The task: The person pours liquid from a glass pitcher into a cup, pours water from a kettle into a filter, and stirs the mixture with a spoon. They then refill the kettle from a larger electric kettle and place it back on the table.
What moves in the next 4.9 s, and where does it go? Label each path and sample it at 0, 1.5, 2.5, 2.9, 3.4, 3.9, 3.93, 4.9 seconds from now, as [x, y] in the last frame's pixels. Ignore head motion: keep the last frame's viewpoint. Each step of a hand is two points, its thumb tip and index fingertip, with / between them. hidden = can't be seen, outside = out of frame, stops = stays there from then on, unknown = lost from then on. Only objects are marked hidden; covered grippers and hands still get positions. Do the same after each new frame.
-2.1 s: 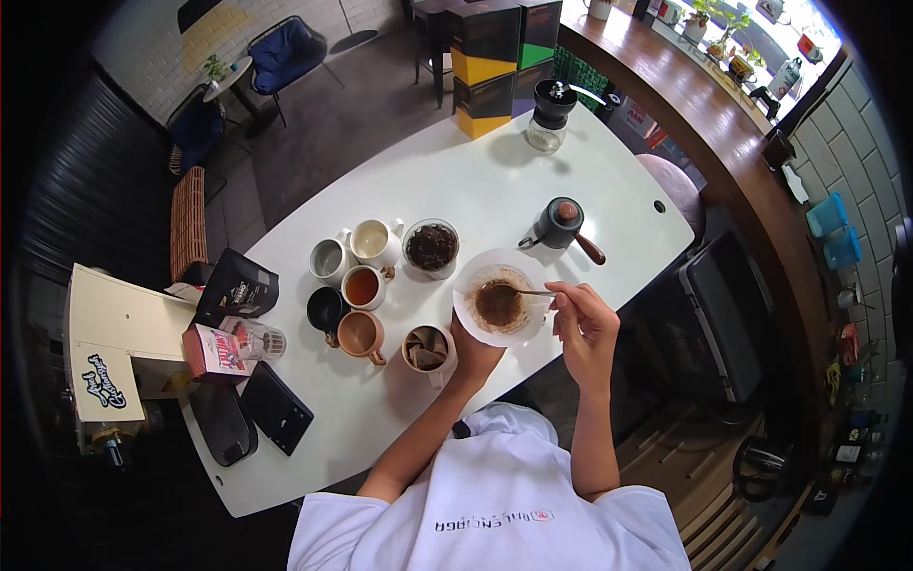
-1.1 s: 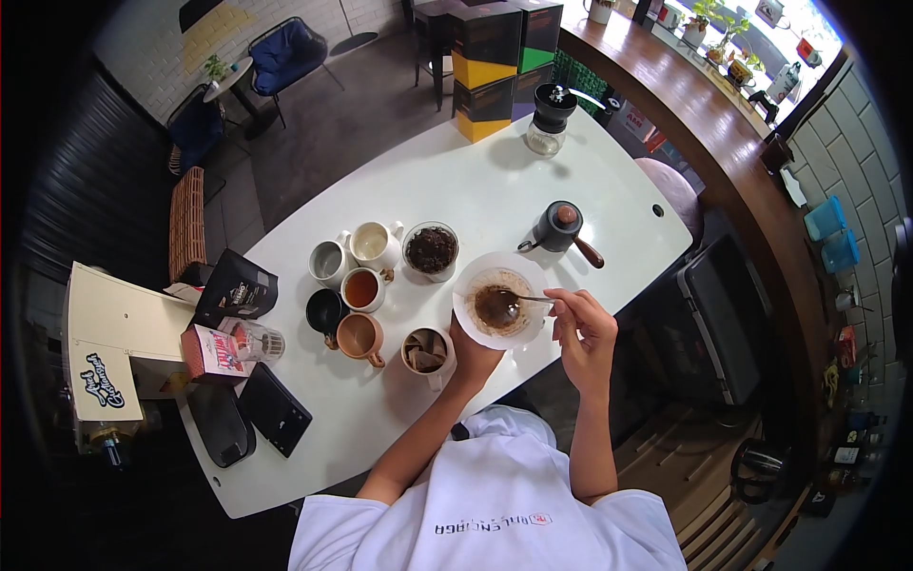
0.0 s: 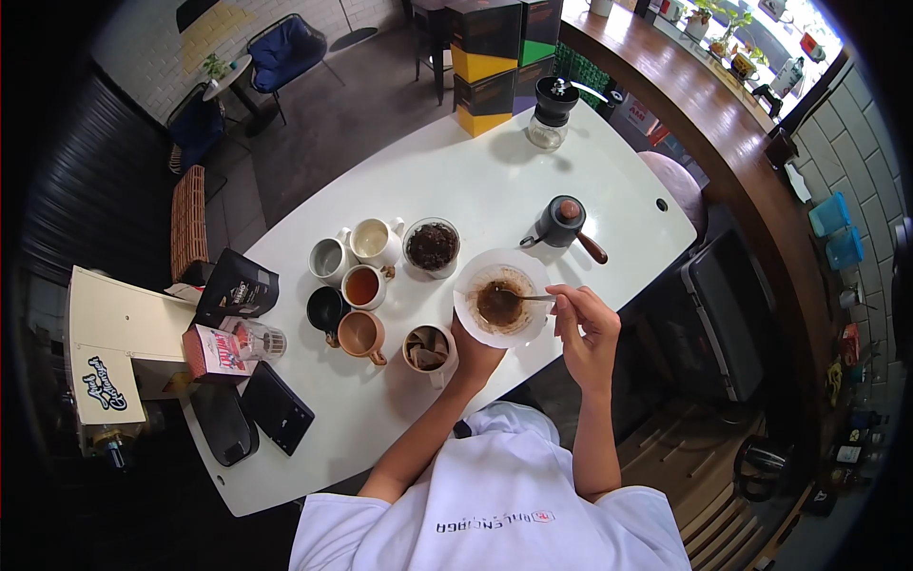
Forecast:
metal spoon: [531, 298] [527, 296] [530, 280] [529, 286] [533, 286] stops
right hand: [559, 296]/[550, 290] [541, 292]/[536, 282] [547, 266]/[541, 258] [552, 278]/[544, 268] [556, 278]/[550, 268] [570, 262]/[564, 262] stops

